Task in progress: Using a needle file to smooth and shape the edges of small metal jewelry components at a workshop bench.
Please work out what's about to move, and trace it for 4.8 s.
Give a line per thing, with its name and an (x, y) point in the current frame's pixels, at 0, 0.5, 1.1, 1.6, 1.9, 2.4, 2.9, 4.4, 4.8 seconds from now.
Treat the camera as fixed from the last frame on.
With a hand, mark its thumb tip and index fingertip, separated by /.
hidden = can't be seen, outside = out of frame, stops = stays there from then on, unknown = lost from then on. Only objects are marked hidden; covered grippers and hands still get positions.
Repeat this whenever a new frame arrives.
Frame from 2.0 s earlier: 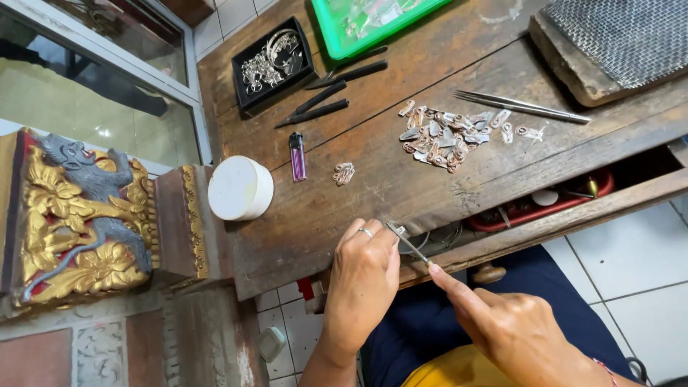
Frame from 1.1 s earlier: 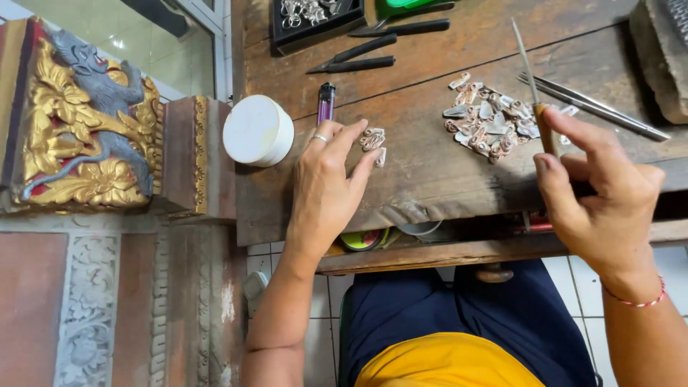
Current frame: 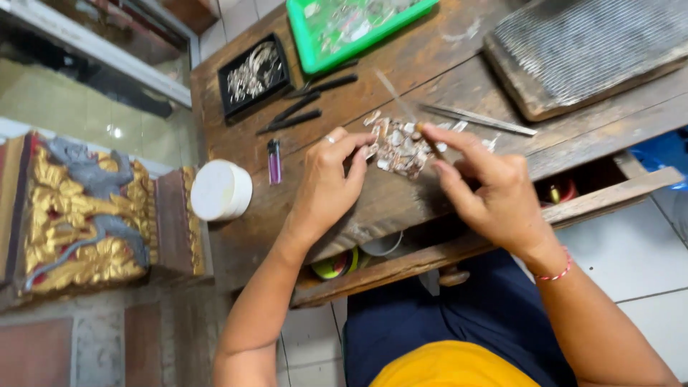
needle file with wooden handle: (418, 127) (425, 126) (427, 125) (407, 202) (396, 242) (387, 250) (390, 255) (392, 263) (395, 265)
small oblong metal jewelry piece: (369, 151) (353, 196) (338, 201) (332, 238) (333, 238) (334, 235) (340, 228) (351, 228) (351, 226)
left hand: (361, 150)/(376, 136) (349, 193)/(350, 182) (343, 210)/(344, 199) (337, 240)/(328, 226) (333, 238)/(328, 233) (335, 238)/(332, 235) (336, 233)/(337, 238) (341, 242)/(335, 252) (341, 240)/(335, 252)
right hand: (439, 167)/(427, 131) (441, 159)/(438, 127) (444, 164)/(439, 126) (486, 201)/(497, 226) (417, 276)/(402, 245) (410, 280)/(390, 255) (415, 288)/(394, 262) (415, 294)/(393, 266) (419, 297)/(397, 270)

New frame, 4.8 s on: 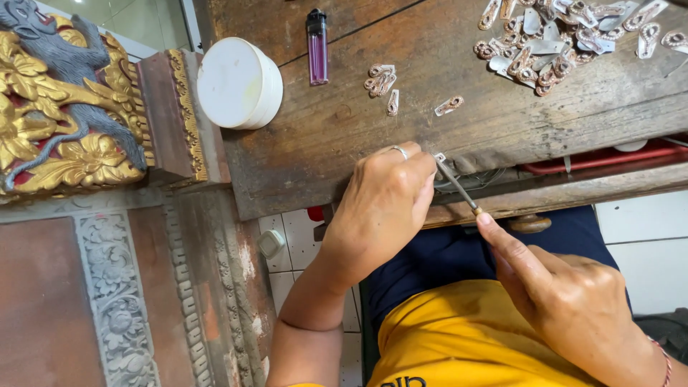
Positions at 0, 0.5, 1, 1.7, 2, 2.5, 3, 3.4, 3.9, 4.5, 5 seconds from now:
needle file with wooden handle: (477, 211) (476, 213) (478, 198) (463, 201) (459, 199) (461, 202) (467, 199) (461, 180) (470, 169) (489, 189) (496, 195)
left hand: (418, 174)/(412, 190) (417, 175)/(412, 191) (424, 174)/(417, 192) (417, 178)/(414, 196) (421, 174)/(412, 197) (422, 177)/(413, 197) (426, 179)/(421, 192) (428, 177)/(428, 191) (428, 172)/(427, 183) (423, 180)/(422, 192) (419, 182)/(421, 192)
right hand: (503, 251)/(483, 219) (500, 254)/(481, 222) (500, 245)/(484, 208) (492, 243)/(469, 211) (489, 244)/(466, 210) (489, 248)/(467, 213) (495, 243)/(476, 205) (489, 219)/(465, 189) (492, 204)/(476, 172) (510, 225)/(495, 194) (517, 235)/(507, 201)

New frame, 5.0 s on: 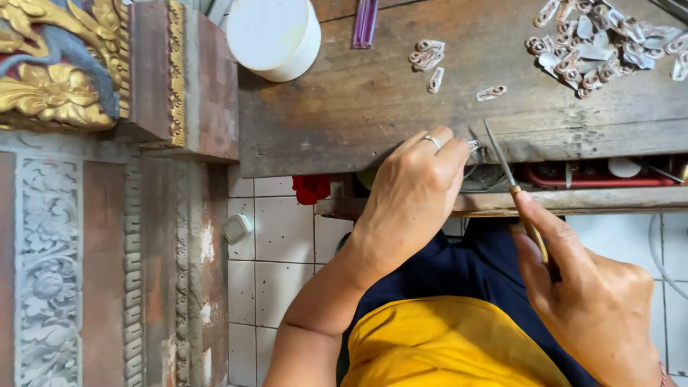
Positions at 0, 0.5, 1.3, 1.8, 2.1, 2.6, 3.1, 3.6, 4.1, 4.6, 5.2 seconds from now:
needle file with wooden handle: (515, 189) (492, 192) (486, 180) (479, 173) (486, 189) (496, 199) (483, 179) (504, 175) (484, 174) (491, 165) (497, 169)
right hand: (527, 232)/(527, 195) (509, 235)/(500, 201) (506, 226)/(493, 190) (500, 219)/(485, 184) (506, 231)/(493, 196) (517, 247)/(506, 208) (502, 226)/(491, 190) (516, 227)/(508, 185) (502, 220)/(490, 182) (506, 218)/(497, 173) (508, 220)/(502, 181)

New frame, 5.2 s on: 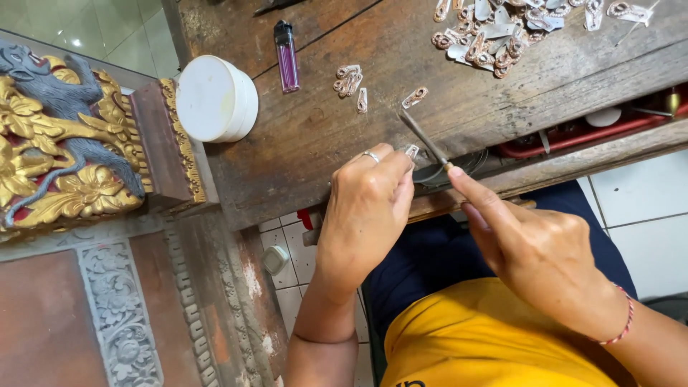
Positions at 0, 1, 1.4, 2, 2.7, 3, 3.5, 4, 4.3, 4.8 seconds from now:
needle file with wooden handle: (448, 167) (431, 172) (436, 174) (522, 57) (541, 2) outside outside outside outside (465, 147)
small oblong metal jewelry piece: (411, 153) (406, 157) (406, 154) (363, 114) hidden hidden hidden hidden hidden hidden
small oblong metal jewelry piece: (414, 98) (414, 98) (414, 98) (414, 98) (414, 98) (414, 98) (414, 98) (425, 133) (431, 153) (441, 187)
left hand: (401, 169)/(395, 187) (401, 169)/(397, 186) (401, 169)/(396, 187) (362, 130)/(358, 136) (346, 69)/(325, 58) (308, 79)/(312, 73) (342, 94)/(339, 89) (423, 96)/(420, 92) (401, 115)/(404, 98) (424, 193)/(428, 190)
right hand: (476, 213)/(454, 179) (475, 219)/(441, 182) (476, 219)/(442, 185) (550, 117)/(532, 68) (562, 69)/(564, 6) (561, 61)/outside (583, 15)/outside (557, 37)/outside (547, 69)/outside (451, 193)/(454, 185)

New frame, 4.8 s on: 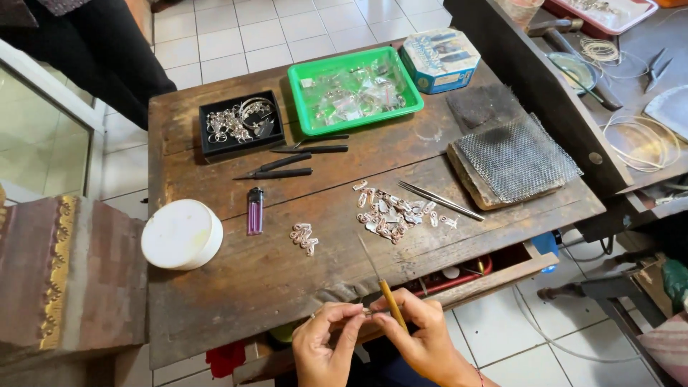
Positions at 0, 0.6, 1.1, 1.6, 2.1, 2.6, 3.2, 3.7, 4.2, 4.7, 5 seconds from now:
needle file with wooden handle: (383, 282) (396, 271) (371, 308) (379, 321) (372, 317) (378, 322) (381, 324) (374, 316) (367, 312) (364, 308) (362, 309)
small oblong metal jewelry piece: (367, 312) (352, 292) (341, 289) stops
left hand: (359, 313)/(362, 311) (349, 297)/(348, 292) (336, 293)/(333, 287) (326, 297)/(331, 309) (330, 297)/(328, 308) (332, 292)/(328, 307) stops
right hand: (377, 314)/(377, 309) (394, 309)/(392, 288) (390, 337)/(376, 314) (401, 350)/(386, 326) (394, 342)/(377, 321) (397, 345)/(381, 325) (403, 350)/(387, 327) (395, 340)/(378, 321) (388, 338)/(372, 318) stops

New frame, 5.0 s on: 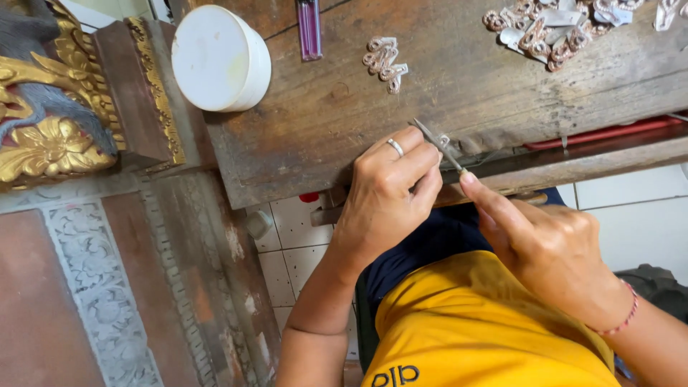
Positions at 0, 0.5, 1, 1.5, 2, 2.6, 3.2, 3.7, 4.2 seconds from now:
needle file with wooden handle: (462, 172) (465, 165) (479, 190) (479, 190) (483, 191) (483, 191) (467, 175) (473, 182) (478, 189)
right hand: (494, 210)/(471, 185) (493, 202)/(474, 174) (502, 224)/(485, 196) (504, 225)/(485, 197) (505, 224)/(487, 199) (506, 223)/(488, 198) (496, 214)/(474, 186) (497, 220)/(478, 189) (500, 225)/(483, 197)

